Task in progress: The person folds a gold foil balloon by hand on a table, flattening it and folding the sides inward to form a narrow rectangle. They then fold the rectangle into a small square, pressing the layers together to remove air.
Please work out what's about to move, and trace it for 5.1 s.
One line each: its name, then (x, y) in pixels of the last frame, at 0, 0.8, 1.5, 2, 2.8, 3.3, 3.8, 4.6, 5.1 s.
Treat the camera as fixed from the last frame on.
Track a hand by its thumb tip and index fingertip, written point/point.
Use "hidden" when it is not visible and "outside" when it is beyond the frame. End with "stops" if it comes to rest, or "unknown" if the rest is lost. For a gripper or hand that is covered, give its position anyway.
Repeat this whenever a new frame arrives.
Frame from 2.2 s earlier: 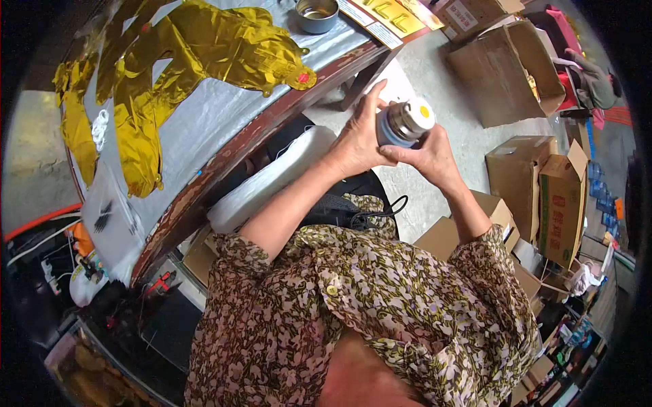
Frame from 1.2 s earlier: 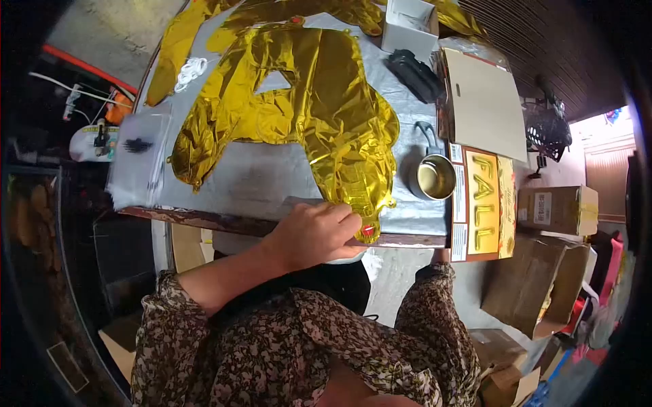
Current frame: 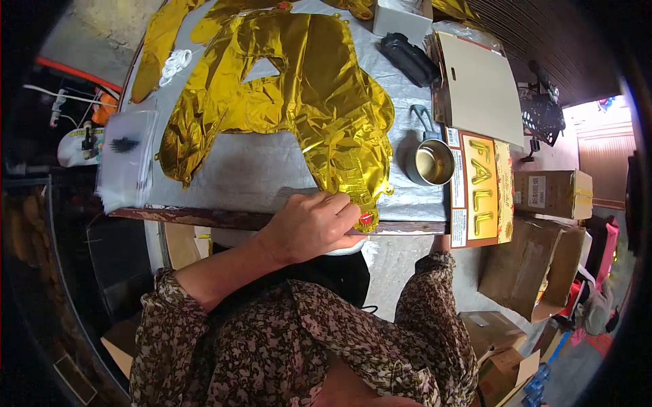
steel thermos cup with blue strap: (431, 162) (431, 162) (457, 161) (493, 183) (457, 161) (442, 169) (439, 174) stops
gold foil letter A balloon: (283, 90) (283, 90) (283, 90) (283, 90) (283, 90) (283, 90) (273, 88) stops
left hand: (356, 238)/(343, 220) (355, 246)/(333, 235) unknown
right hand: (450, 200)/(449, 200) (477, 236)/(511, 222) (430, 165)/(482, 137) (476, 183)/(518, 164) (427, 165)/(478, 132) (423, 172)/(456, 150) (313, 143)/(315, 96) (307, 139)/(317, 100) (301, 144)/(317, 102)

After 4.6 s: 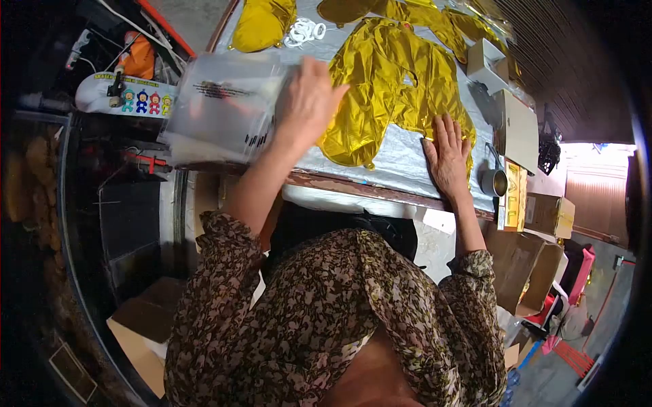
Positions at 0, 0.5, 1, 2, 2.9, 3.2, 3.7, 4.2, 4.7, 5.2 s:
gold foil letter A balloon: (397, 94) (397, 94) (385, 99) (385, 99) (388, 99) (385, 97) (385, 96) (378, 102) stops
left hand: (343, 90)/(323, 74) (332, 90)/(318, 87) (325, 43)/(316, 36) (308, 29)/(307, 22) (320, 103)/(305, 96) (317, 96)/(303, 91) (332, 52)/(313, 50) (356, 28)/(341, 23) (353, 23)/(346, 12) (345, 22)/(341, 12)
right hand: (426, 142)/(439, 117) (423, 144)/(438, 119) (419, 155)/(430, 126) (418, 150)/(429, 121) (417, 147)/(429, 120) (419, 148)/(432, 119) stops

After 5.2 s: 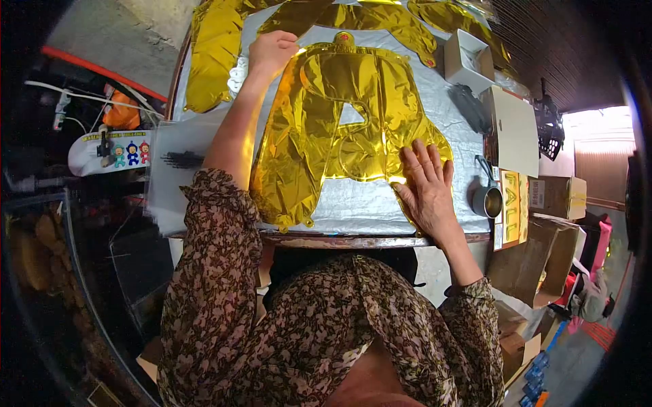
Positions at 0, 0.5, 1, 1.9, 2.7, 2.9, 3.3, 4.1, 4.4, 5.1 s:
gold foil letter A balloon: (348, 130) (353, 136) (353, 136) (353, 136) (353, 136) (353, 136) (367, 138) (371, 138) (369, 138) (345, 147)
left hand: (296, 49)/(291, 38) (296, 47)/(293, 33) (316, 127)/(314, 110) (314, 132)/(312, 115) (379, 118)/(380, 102) (376, 119)/(378, 101) stops
right hand: (398, 185)/(408, 148) (397, 184)/(408, 149) (406, 166)/(409, 135) (402, 160)/(411, 130) (402, 158)/(411, 129) (405, 157)/(414, 129) (436, 152)/(449, 143) (442, 158)/(451, 151) (444, 165)/(438, 158) (378, 141)/(371, 133)

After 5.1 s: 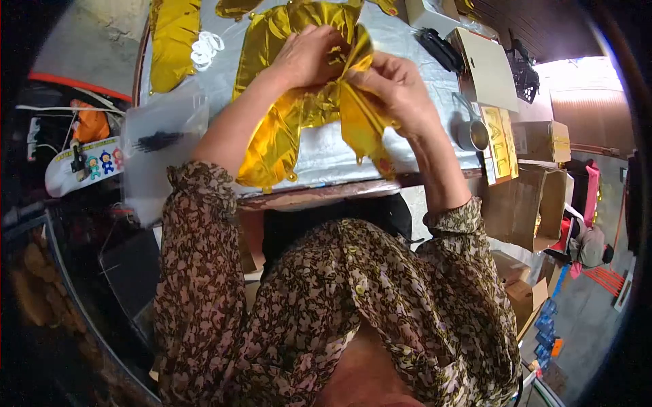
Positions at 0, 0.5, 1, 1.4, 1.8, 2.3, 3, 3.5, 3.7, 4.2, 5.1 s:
gold foil letter A balloon: (316, 97) (302, 95) (300, 99) (301, 101) (296, 99) (297, 95) (296, 98) stops
left hand: (341, 65)/(341, 46) (325, 68)/(331, 38) (322, 53)/(331, 39) (326, 35)/(326, 25) (308, 53)/(287, 38) (333, 49)/(342, 31) (331, 49)/(334, 29) (328, 49)/(331, 31) (328, 49)/(331, 31) (331, 47)/(340, 26) (332, 52)/(334, 31)
right hand: (348, 75)/(340, 70) (370, 78)/(361, 58) (356, 91)/(348, 69) (357, 94)/(347, 73) (355, 95)/(345, 72) (353, 95)/(343, 72) (359, 48)/(343, 26) (350, 31)/(333, 16) (348, 33)/(335, 18) (342, 70)/(337, 48) (337, 119)/(334, 86)

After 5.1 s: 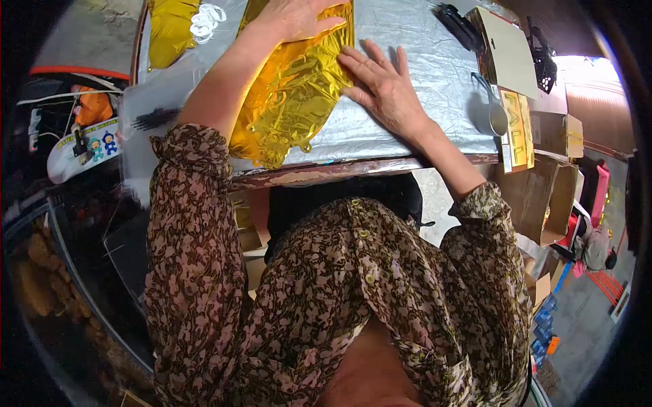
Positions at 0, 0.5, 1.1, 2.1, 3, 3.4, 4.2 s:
gold foil letter A balloon: (297, 71) (299, 64) (297, 67) (302, 60) (322, 68) (318, 64) (317, 63)
right hand: (345, 91)/(343, 56) (354, 68)/(346, 39) (353, 70)/(345, 42) (366, 66)/(359, 38) unknown

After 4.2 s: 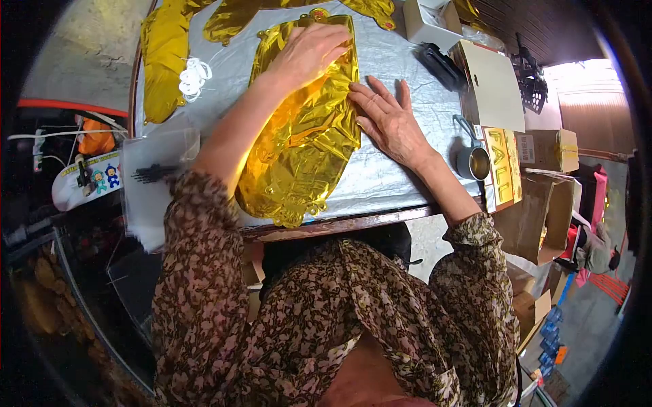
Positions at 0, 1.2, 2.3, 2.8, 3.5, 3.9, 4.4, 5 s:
left hand: (344, 51)/(350, 38) (346, 91)/(352, 77) (346, 86)/(347, 56) (332, 79)/(341, 54) (335, 84)/(338, 53) (336, 84)/(337, 54) (311, 64)/(320, 25) (271, 107)/(236, 103)
right hand: (361, 119)/(353, 94) (352, 51)/(368, 52) (359, 64)/(382, 64) (347, 139)/(370, 137) (347, 58)/(356, 50) (344, 19)/(350, 26) (320, 73)/(319, 69) (300, 101)/(288, 95)

